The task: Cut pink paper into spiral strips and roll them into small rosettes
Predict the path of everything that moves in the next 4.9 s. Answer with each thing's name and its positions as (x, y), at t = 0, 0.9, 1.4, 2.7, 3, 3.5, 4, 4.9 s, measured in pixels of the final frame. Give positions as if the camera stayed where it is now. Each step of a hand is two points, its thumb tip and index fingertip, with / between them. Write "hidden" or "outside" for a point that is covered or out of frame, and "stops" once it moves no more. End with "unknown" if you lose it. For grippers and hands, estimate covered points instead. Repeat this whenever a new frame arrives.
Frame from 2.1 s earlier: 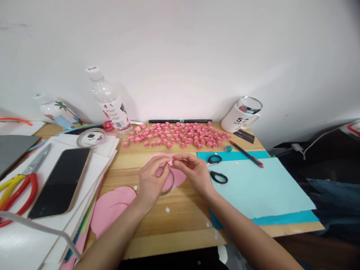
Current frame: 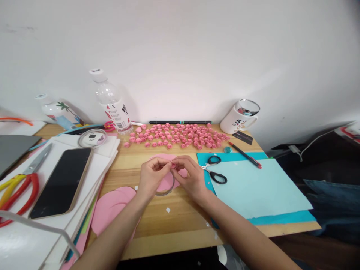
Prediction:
thin tape roll: (164, 182) (164, 182) (163, 184) (134, 169) stops
pink paper spiral: (169, 174) (169, 174) (169, 174) (166, 168) (165, 167) (166, 169) (164, 169) (167, 163)
left hand: (172, 164)/(172, 164) (165, 166)/(167, 161) (161, 168)/(168, 164) (164, 168)/(165, 157) (159, 162)/(162, 155) (160, 170)/(167, 155) (162, 162)/(161, 149) (168, 160)/(164, 158)
right hand: (174, 169)/(170, 164) (174, 147)/(176, 147) (178, 156)/(174, 154) (168, 172)/(170, 164) (168, 175)/(172, 168) (171, 168)/(171, 168) (176, 157)/(172, 155) (178, 158)/(176, 154)

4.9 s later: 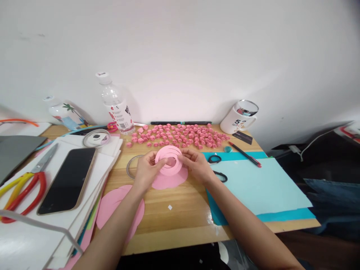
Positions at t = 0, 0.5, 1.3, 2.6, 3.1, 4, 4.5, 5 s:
pink paper spiral: (169, 160) (171, 175) (171, 168) stops
left hand: (169, 159)/(166, 157) (173, 161)/(171, 160) (171, 159)/(171, 160) (173, 162)/(171, 163) (174, 162)/(174, 164) (174, 162)/(173, 165) stops
right hand: (180, 157)/(177, 153) (174, 165)/(172, 163) (177, 159)/(175, 158) (177, 161)/(172, 162) (175, 163)/(175, 164) (177, 163)/(176, 155) stops

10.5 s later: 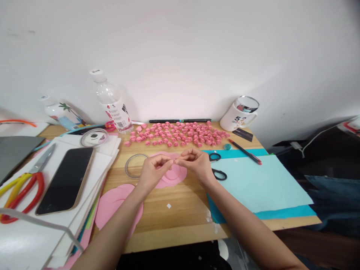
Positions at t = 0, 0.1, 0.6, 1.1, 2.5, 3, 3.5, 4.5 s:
right hand: (176, 163)/(183, 156) (175, 163)/(181, 156) (176, 161)/(175, 158) (183, 155)/(179, 154) (176, 162)/(175, 155) (176, 164)/(174, 156) (176, 162)/(175, 155) (175, 163)/(177, 154)

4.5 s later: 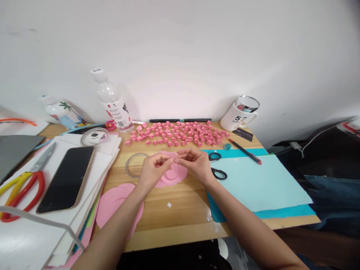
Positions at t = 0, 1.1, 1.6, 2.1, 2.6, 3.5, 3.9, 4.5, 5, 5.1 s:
right hand: (176, 162)/(178, 154) (177, 162)/(180, 154) (176, 165)/(179, 162) (177, 161)/(177, 156) (176, 164)/(180, 159) (178, 159)/(180, 157) (179, 158)/(179, 155) (179, 159)/(181, 157) (181, 156)/(179, 152) (181, 156)/(179, 153)

